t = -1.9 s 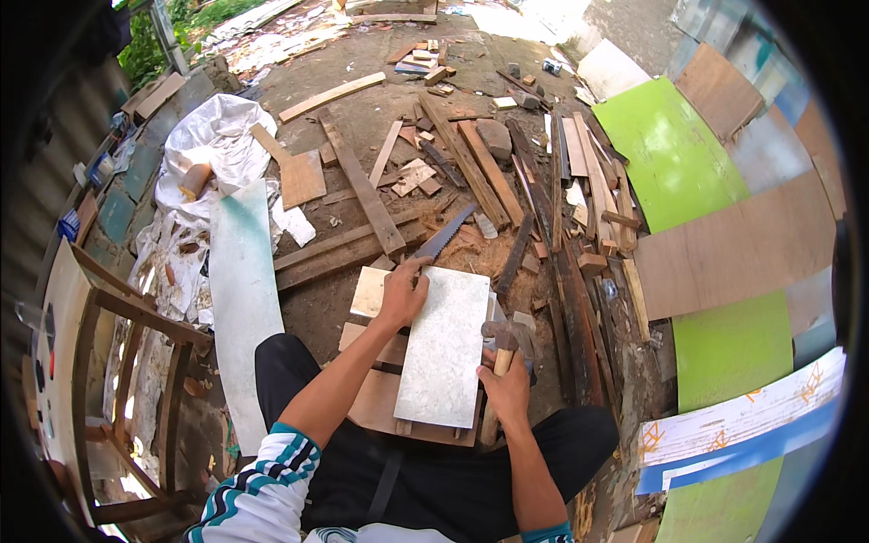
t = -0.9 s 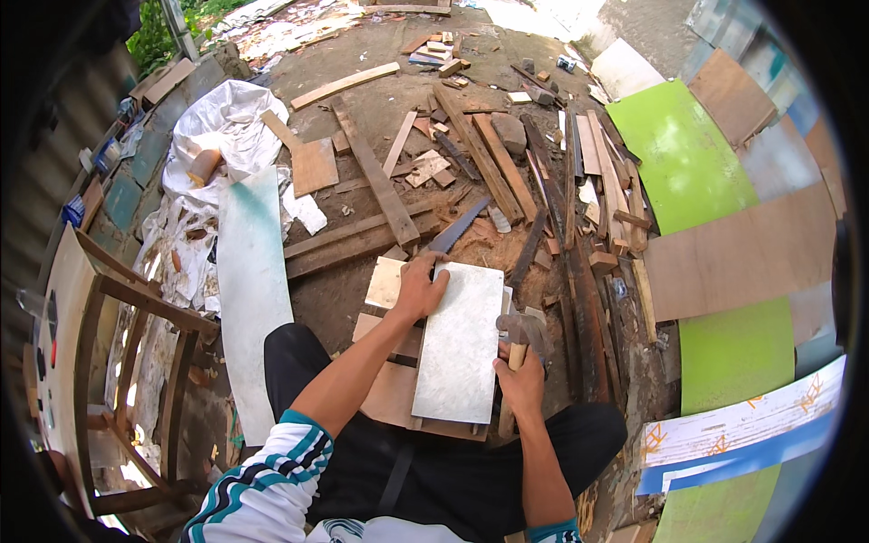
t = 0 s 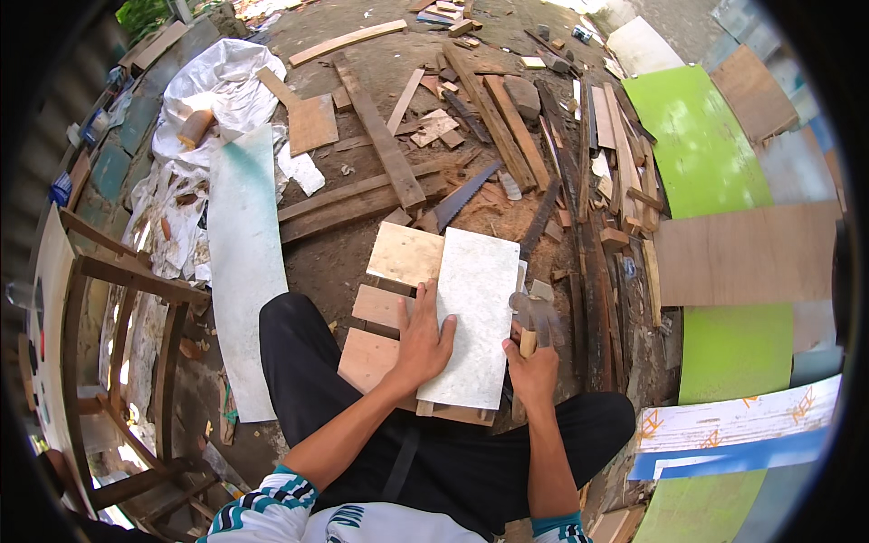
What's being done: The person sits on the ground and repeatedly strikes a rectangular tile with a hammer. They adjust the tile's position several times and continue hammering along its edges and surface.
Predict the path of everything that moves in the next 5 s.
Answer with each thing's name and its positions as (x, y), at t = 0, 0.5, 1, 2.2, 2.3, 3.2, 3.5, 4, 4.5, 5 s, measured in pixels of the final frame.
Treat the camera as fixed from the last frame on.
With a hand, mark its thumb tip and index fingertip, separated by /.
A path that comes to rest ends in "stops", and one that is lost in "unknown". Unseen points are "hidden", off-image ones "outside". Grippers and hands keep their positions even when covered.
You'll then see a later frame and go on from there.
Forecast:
claw hammer with wooden handle: (525, 349) (519, 348) (510, 338) (566, 364) (576, 355) (591, 349) stops
left hand: (451, 320)/(430, 283) (443, 315)/(430, 274) (477, 285)/(465, 252) (505, 324)/(500, 314) (508, 322)/(505, 313) (484, 284)/(479, 266) (480, 281)/(479, 265) (478, 280)/(477, 265) (478, 279)/(480, 263) (480, 275)/(477, 251)
right hand: (506, 344)/(513, 326) (502, 344)/(509, 324) (497, 343)/(514, 323) (557, 345)/(573, 347) (568, 345)/(584, 346) (517, 358)/(517, 356) (498, 360)/(498, 358) (512, 316)/(515, 312) (492, 359)/(493, 358) (494, 355)/(494, 354)

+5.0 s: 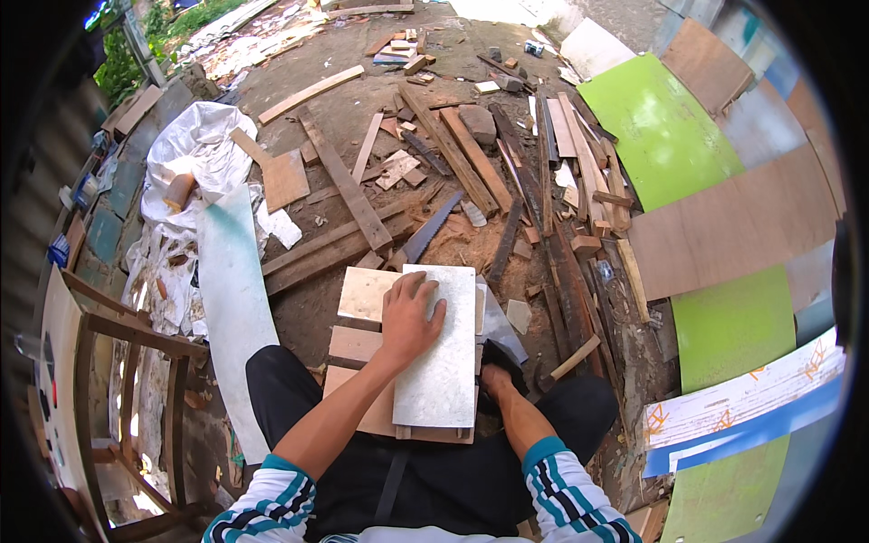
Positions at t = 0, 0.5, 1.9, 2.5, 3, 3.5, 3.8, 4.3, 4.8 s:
small metal nail: hidden hidden hidden hidden hidden hidden hidden (484, 311) (442, 298)
left hand: (439, 304)/(432, 282) (430, 298)/(409, 269) (429, 301)/(418, 278) (430, 301)/(419, 279) (433, 302)/(423, 280) (434, 302)/(421, 278) (434, 301)/(406, 266) (436, 304)/(392, 276) (435, 310)/(440, 293)
right hand: (482, 379)/(482, 378) (489, 361)/(487, 361) (478, 370)/(475, 366) (477, 377)/(480, 369) (488, 369)/(488, 366) (501, 359)/(501, 360) (504, 341)/(510, 344) (484, 317)/(482, 314) (447, 303)/(448, 298)

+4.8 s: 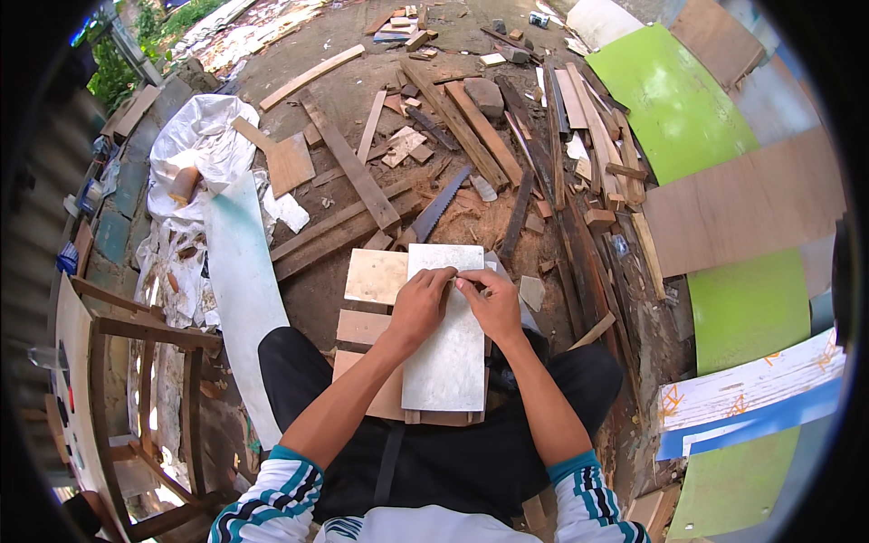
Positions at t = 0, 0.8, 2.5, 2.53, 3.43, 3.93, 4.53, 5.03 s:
claw hammer with wooden handle: (591, 335) (591, 335) (474, 281) stops
small metal nail: (455, 277) (459, 277) (417, 265) (418, 264) (398, 253) (407, 247) hidden hidden
left hand: (448, 289)/(453, 272) (453, 281)/(452, 278) (425, 265)/(424, 263) (424, 264)/(424, 263) (416, 258)/(407, 251) (412, 247)/(409, 238) stops
right hand: (460, 282)/(461, 277) (540, 280)/(542, 272) (451, 272)/(447, 264) (452, 271)/(448, 263) (445, 266)/(443, 261) stops

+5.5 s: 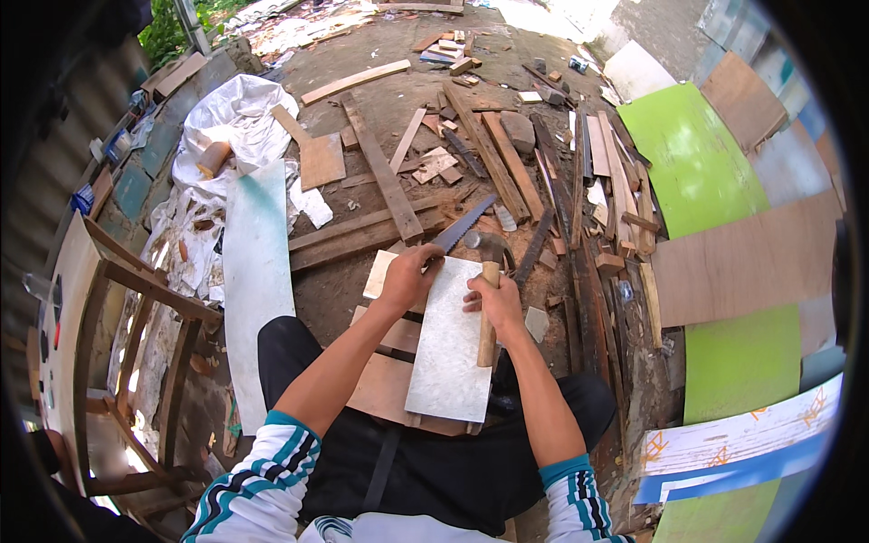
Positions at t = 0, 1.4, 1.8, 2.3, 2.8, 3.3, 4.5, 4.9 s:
white rectangular tile: (452, 339) (461, 341) (461, 341) (461, 341) (463, 344) (450, 341) (487, 364) (489, 368)
claw hammer with wooden handle: (489, 295) (478, 271) (476, 269) (474, 269) (474, 276) (509, 311) (539, 396) (538, 405)
slatted wooden stool: (403, 337) (403, 337) (403, 337) (403, 337) (403, 337) (397, 337) (457, 320) (460, 321)
small metal nail: hidden (443, 257) (442, 259) (439, 260) (490, 277) (543, 295) stops
left hand: (441, 262)/(442, 249) (446, 268)/(432, 227) (447, 268)/(433, 232) (445, 267)/(431, 239) (445, 267)/(433, 245) (428, 266)/(416, 236) (488, 289)/(469, 292) (522, 304)/(529, 283)
right hand: (470, 279)/(468, 283) (465, 273)/(479, 265) (463, 274)/(477, 262) (461, 275)/(477, 265) (462, 280)/(478, 272) (487, 292)/(506, 302) (538, 367)/(546, 372) (537, 373)/(546, 386)

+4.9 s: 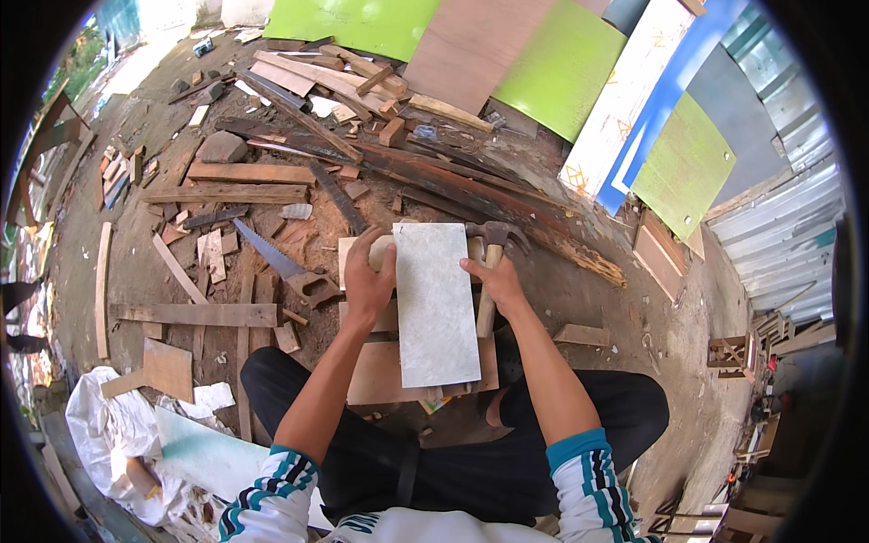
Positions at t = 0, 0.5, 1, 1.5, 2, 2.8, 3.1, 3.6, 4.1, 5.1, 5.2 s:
slatted wooden stool: (384, 320) (376, 319) (371, 317) (371, 317) (371, 317) (374, 323) (383, 318) (377, 316) (368, 318) stops
left hand: (391, 248)/(374, 231) (396, 228)/(393, 224) (393, 229)/(388, 228) (401, 229)/(395, 227) (415, 328)/(380, 284) (428, 381)/(392, 332) (398, 221)/(388, 202) (393, 195)/(409, 209) (399, 250)/(383, 231) stops

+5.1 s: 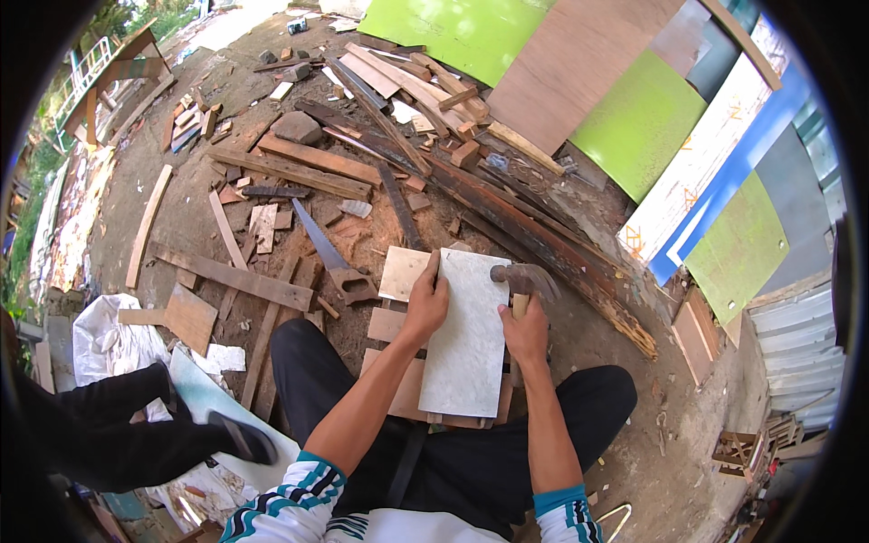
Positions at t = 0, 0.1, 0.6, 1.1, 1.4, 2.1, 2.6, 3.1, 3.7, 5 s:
claw hammer with wooden handle: (520, 312) (520, 311) (516, 315) (515, 320) (513, 321) (508, 315) (511, 313) (517, 300) (480, 270) (481, 272)
left hand: (443, 278)/(434, 252) (443, 279)/(436, 252) (441, 283)/(431, 253) (447, 264)/(445, 246) stops
right hand: (502, 307)/(521, 290) (502, 307)/(520, 292) (498, 310)/(513, 299) (496, 311)/(510, 303) (494, 312)/(508, 308) (491, 308)/(503, 305) (494, 308)/(508, 298) (498, 295)/(511, 274) (465, 270)/(480, 250) (471, 275)/(485, 250)

